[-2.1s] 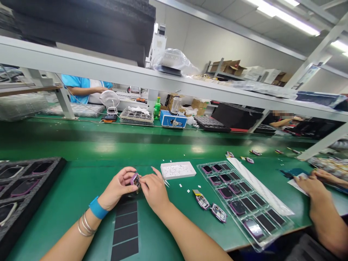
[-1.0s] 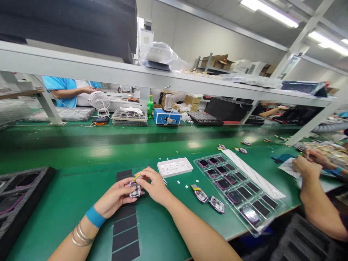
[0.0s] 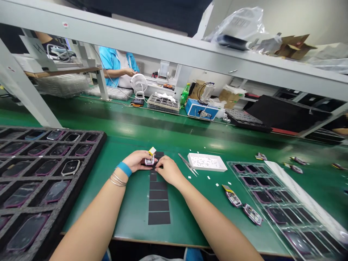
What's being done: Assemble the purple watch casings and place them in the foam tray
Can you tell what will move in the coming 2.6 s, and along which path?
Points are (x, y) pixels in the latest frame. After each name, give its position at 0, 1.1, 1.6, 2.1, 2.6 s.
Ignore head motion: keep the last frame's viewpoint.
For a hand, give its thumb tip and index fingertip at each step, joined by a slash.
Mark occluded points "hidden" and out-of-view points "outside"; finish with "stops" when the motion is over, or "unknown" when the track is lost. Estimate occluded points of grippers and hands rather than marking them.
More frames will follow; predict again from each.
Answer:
purple watch casing with battery: (150, 160) (165, 168) (165, 170) (167, 169) (167, 167)
left hand: (154, 158)/(154, 155) (172, 165)/(170, 163) (172, 167)/(171, 165) (173, 166)/(172, 164) (169, 165)/(171, 160)
right hand: (156, 169)/(154, 169) (170, 169)/(173, 169) (169, 172)/(171, 169) (173, 161)/(172, 160) (171, 166)/(168, 167)

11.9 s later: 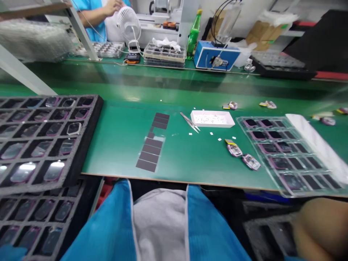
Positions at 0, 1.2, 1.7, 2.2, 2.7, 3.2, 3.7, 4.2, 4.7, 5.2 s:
purple watch casing with battery: (232, 106) (232, 106) (232, 106) (221, 106) (178, 109) (160, 122) (159, 127) (159, 123) stops
strip of black adhesive pads: (154, 141) (154, 141) (154, 141) (152, 146) (162, 141) stops

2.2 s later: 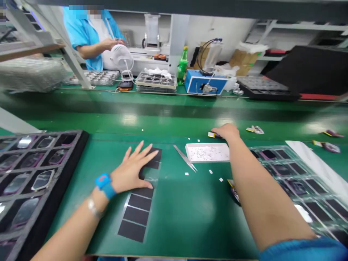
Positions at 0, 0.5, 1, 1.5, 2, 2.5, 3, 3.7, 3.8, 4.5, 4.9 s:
purple watch casing with battery: (217, 136) (169, 156) (149, 171) (148, 173) (148, 171) (149, 171) (151, 171) (143, 163) (144, 165) (152, 179) (141, 166)
strip of black adhesive pads: (142, 193) (154, 188) stops
left hand: (155, 184)/(157, 154) (157, 179)/(157, 150) (151, 181)/(155, 160) (151, 186)/(153, 163) (149, 181)/(151, 158) (148, 182)/(151, 162) (151, 183)/(152, 162) (141, 169)/(143, 154) (142, 171)/(146, 156) (156, 176)/(159, 172) (142, 163)/(145, 158)
right hand: (212, 131)/(217, 131) (164, 160)/(169, 148) (158, 173)/(157, 172) (154, 177)/(154, 178) (164, 168)/(163, 171) (159, 169)/(160, 167) (157, 171)/(156, 172) (151, 180)/(151, 174) (160, 175)/(158, 168) (154, 168)/(148, 166) (152, 174)/(149, 176)

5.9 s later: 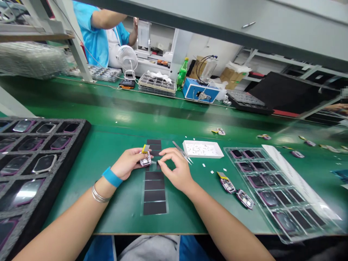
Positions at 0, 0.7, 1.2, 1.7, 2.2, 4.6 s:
purple watch casing with battery: (145, 159) (151, 165) (151, 166) (152, 160) (152, 161) hidden
cream watch casing with battery: (221, 132) (221, 132) (221, 132) (221, 132) (221, 132) (203, 126)
left hand: (151, 154)/(152, 151) (159, 161)/(160, 157) (159, 162)/(160, 159) (153, 160)/(158, 153) (158, 160)/(160, 152) unknown
right hand: (160, 162)/(161, 165) (154, 166)/(157, 162) (157, 158)/(156, 154) (156, 162)/(151, 164) (153, 164)/(155, 150) (191, 127)/(194, 121)

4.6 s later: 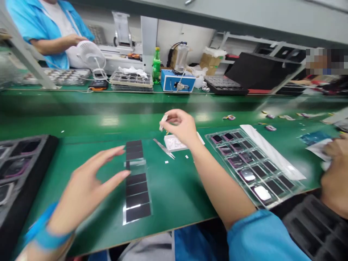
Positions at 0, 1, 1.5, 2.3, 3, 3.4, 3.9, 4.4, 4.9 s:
cream watch casing with battery: (164, 122) (122, 168) (123, 168) (122, 164) (127, 165) (117, 159) (131, 173) (121, 165) (111, 158)
right hand: (161, 123)/(164, 117) (131, 170)/(129, 171) (132, 169)/(130, 171) (165, 143)/(161, 143) (139, 163)/(135, 168) (134, 169)/(135, 165) (138, 164)/(131, 157) (134, 154)/(133, 147) (129, 162)/(127, 162)

